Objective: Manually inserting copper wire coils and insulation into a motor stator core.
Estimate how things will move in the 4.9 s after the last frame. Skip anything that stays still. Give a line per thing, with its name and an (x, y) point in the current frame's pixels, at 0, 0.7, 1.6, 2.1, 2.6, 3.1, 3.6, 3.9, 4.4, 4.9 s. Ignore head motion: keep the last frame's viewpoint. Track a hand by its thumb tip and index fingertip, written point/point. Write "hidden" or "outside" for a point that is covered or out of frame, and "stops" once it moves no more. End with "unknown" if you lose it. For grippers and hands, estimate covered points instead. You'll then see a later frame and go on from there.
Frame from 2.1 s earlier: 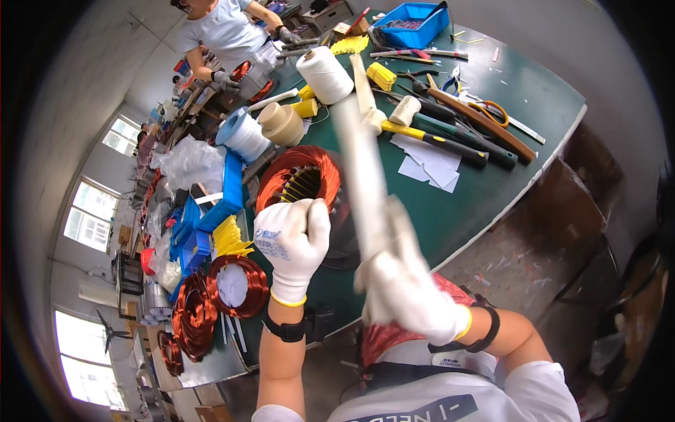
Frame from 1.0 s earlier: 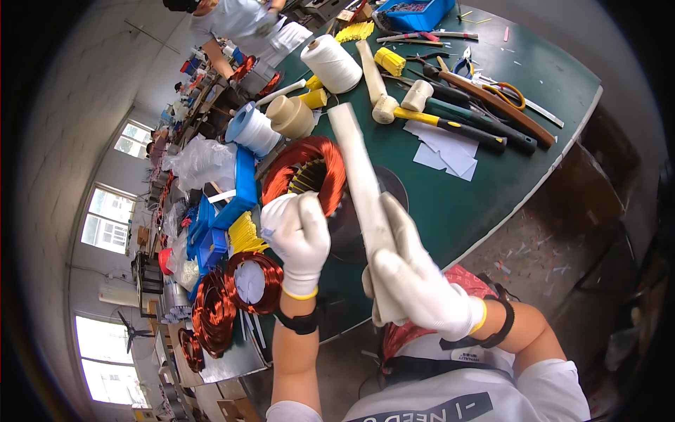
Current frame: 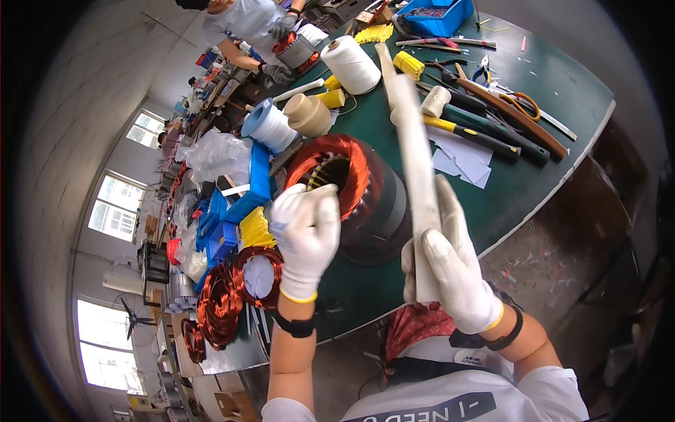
flat white shaping stick: (419, 187) (383, 212) (372, 202) (533, 77) (514, 83) stops
motor stator with copper windings: (346, 197) (352, 195) (365, 191) (375, 180) (363, 187) (369, 183) (346, 201) stops
long thin metal rod: hidden hidden hidden hidden hidden hidden (524, 120) (508, 134) (490, 110) (498, 114)
left hand: (338, 192)/(341, 193) (329, 198)/(337, 200) (350, 197)/(340, 197) (375, 194)/(354, 189) (342, 199)/(336, 207) (362, 186)/(355, 202) (356, 236)/(327, 226) (279, 313)/(264, 317) (259, 287)/(257, 280) (272, 285)/(260, 278)
right hand: (434, 229)/(440, 185) (424, 259)/(429, 202) (443, 230)/(439, 178) (558, 101)/(551, 78) (468, 74)/(464, 70) (470, 46)/(472, 45) (516, 85)/(508, 61) (509, 176)/(500, 168) (505, 183)/(499, 170) (505, 185)/(501, 172)

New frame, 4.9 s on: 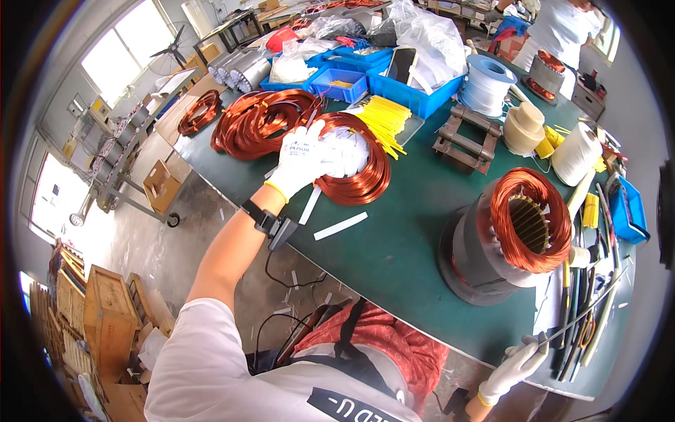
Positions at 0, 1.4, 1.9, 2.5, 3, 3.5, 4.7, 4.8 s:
long thin metal rod: (583, 313) (566, 317) (580, 302) (582, 309) (587, 303) (586, 318) stops
white insulation paper strips: hidden (472, 269) (509, 319) (508, 325) (480, 337) (490, 332) (505, 330) (505, 330)
left hand: (329, 168)/(326, 150) (435, 271)/(432, 263) (184, 416)/(179, 395) (258, 364)/(255, 353) (457, 344)/(458, 343) (410, 291)/(408, 283) (344, 200)/(348, 189) (336, 190)/(338, 188)
right hand: (536, 344)/(542, 333) (517, 342)/(526, 320) (537, 320)/(529, 319) (535, 326)/(529, 320) (495, 340)/(498, 331) (516, 336)/(515, 335) (530, 333)/(523, 339) (528, 335)/(522, 339)

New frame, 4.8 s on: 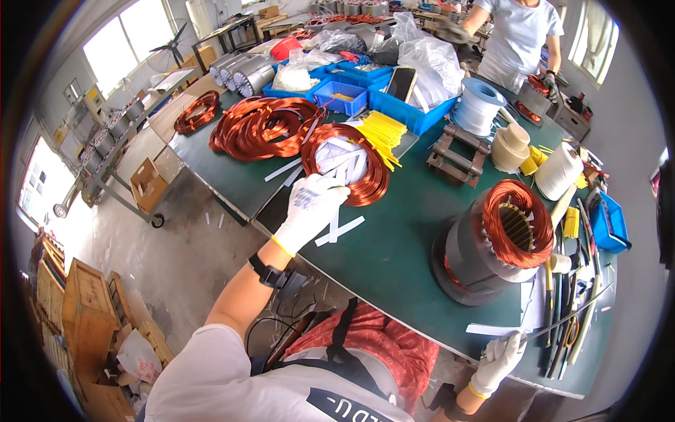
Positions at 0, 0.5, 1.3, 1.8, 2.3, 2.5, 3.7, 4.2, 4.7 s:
long thin metal rod: (570, 315) (583, 293) (565, 290) (479, 291) (516, 291) (557, 313) (574, 317) (612, 233) (616, 278)
white insulation paper strips: (496, 330) (464, 305) (460, 337) (436, 353) (440, 347) (477, 335) (498, 330) (495, 365) (492, 359)
left hand: (341, 195)/(343, 193) (426, 292)/(437, 284) (442, 356)/(438, 371) (439, 359)/(431, 375) (434, 346)/(434, 349) (414, 271)/(416, 264) (352, 179)/(352, 171) (346, 168)/(356, 160) (371, 186)/(382, 177)
right hand: (518, 334)/(512, 339) (497, 313)/(493, 311) (471, 335)/(484, 318) (452, 347)/(448, 340) (451, 347)/(450, 343) (504, 335)/(502, 333) (520, 339)/(518, 331) (526, 356)/(483, 353) (563, 391)/(524, 380)

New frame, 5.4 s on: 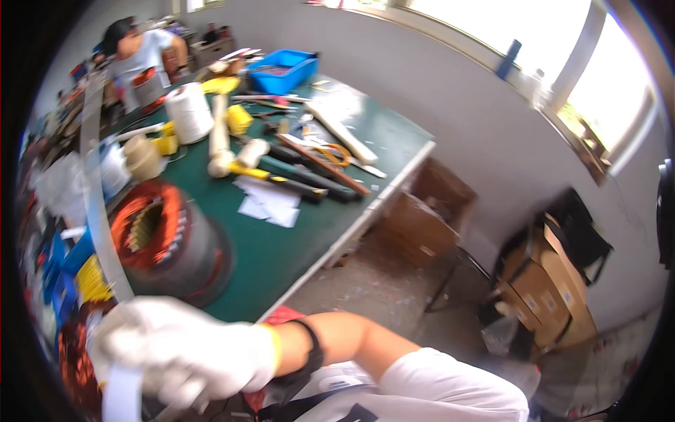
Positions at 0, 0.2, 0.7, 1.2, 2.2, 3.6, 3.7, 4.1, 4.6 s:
long thin metal rod: (97, 200) (256, 140) (322, 154) (311, 152) (264, 192) (223, 232) (224, 230) (239, 257) (226, 146)
white insulation paper strips: (123, 392) (229, 277) (287, 233) (272, 262) (231, 295) (259, 325) (260, 326) (275, 344) (210, 286)
left hand: (117, 324)/(112, 309) (117, 322)/(106, 308) (121, 336)/(116, 334) (105, 319)/(105, 319) (211, 319)/(215, 310) (257, 335)/(266, 359) (262, 335)/(268, 361) (283, 357)/(292, 373) (212, 313)/(196, 299)
right hand: (114, 340)/(134, 373) (244, 246)/(237, 238) (305, 215)/(300, 214) (290, 236)/(289, 236) (251, 273)/(249, 254) (263, 309)/(255, 304) (263, 311)/(255, 307) (275, 335)/(272, 330) (226, 247)/(232, 245)

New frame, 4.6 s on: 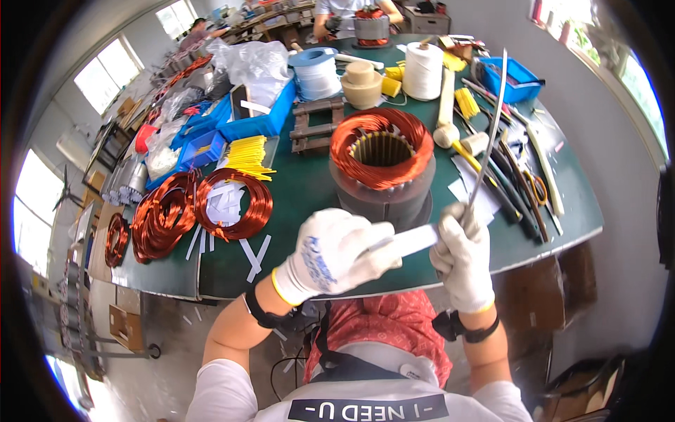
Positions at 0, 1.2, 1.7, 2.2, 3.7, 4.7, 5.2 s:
long thin metal rod: (491, 137) (492, 233) (458, 222) (473, 238) (484, 224) (463, 257) (474, 236)
white insulation paper strips: (409, 242) (426, 196) (440, 193) (454, 180) (435, 191) (407, 202) (420, 182)
left hand: (389, 264)/(399, 247) (398, 219)/(396, 205) (410, 220)/(410, 208) (426, 224)/(413, 206) (419, 212)/(410, 208) (370, 214)/(374, 201) (386, 200)/(389, 186)
right hand: (445, 218)/(448, 220) (537, 298)/(534, 276) (511, 282)/(498, 246) (493, 254)/(493, 250) (544, 236)/(542, 231) (523, 319)/(528, 315) (536, 292)/(540, 294)

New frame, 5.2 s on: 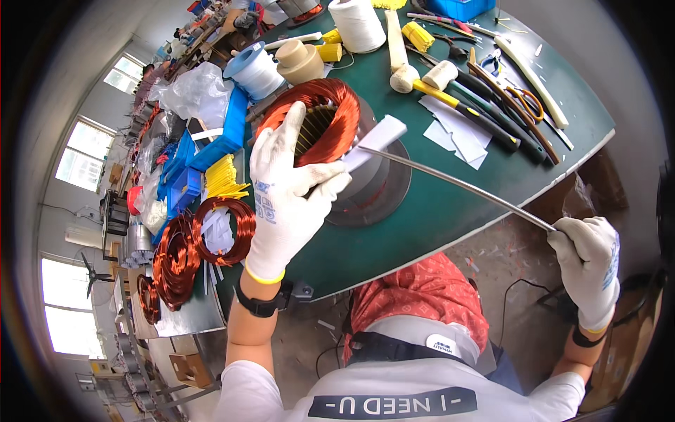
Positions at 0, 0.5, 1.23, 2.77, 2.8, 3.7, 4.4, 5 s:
motor stator with copper windings: (332, 151) (319, 147) (320, 149) (333, 152) (340, 148) (334, 154) (325, 149) (323, 150)
long thin metal rod: (460, 184) (435, 178) (455, 160) (431, 183) (432, 183) (466, 200) (443, 167) (478, 162)
white insulation paper strips: (371, 145) (376, 146) (375, 143) (377, 156) (386, 157) (351, 171) (381, 139) (379, 121)
left hand: (340, 178)/(337, 163) (347, 189)/(345, 173) (369, 179)/(365, 175) (340, 201)/(344, 181) (341, 202)/(346, 182) (316, 204)/(315, 184) (362, 186)/(360, 167) (371, 194)/(344, 161)
right hand: (553, 234)/(559, 236) (517, 215)/(521, 213) (518, 186)/(529, 199) (508, 215)/(512, 220) (506, 212)/(510, 218) (537, 249)/(547, 262) (521, 202)/(539, 216) (526, 158)/(535, 160)

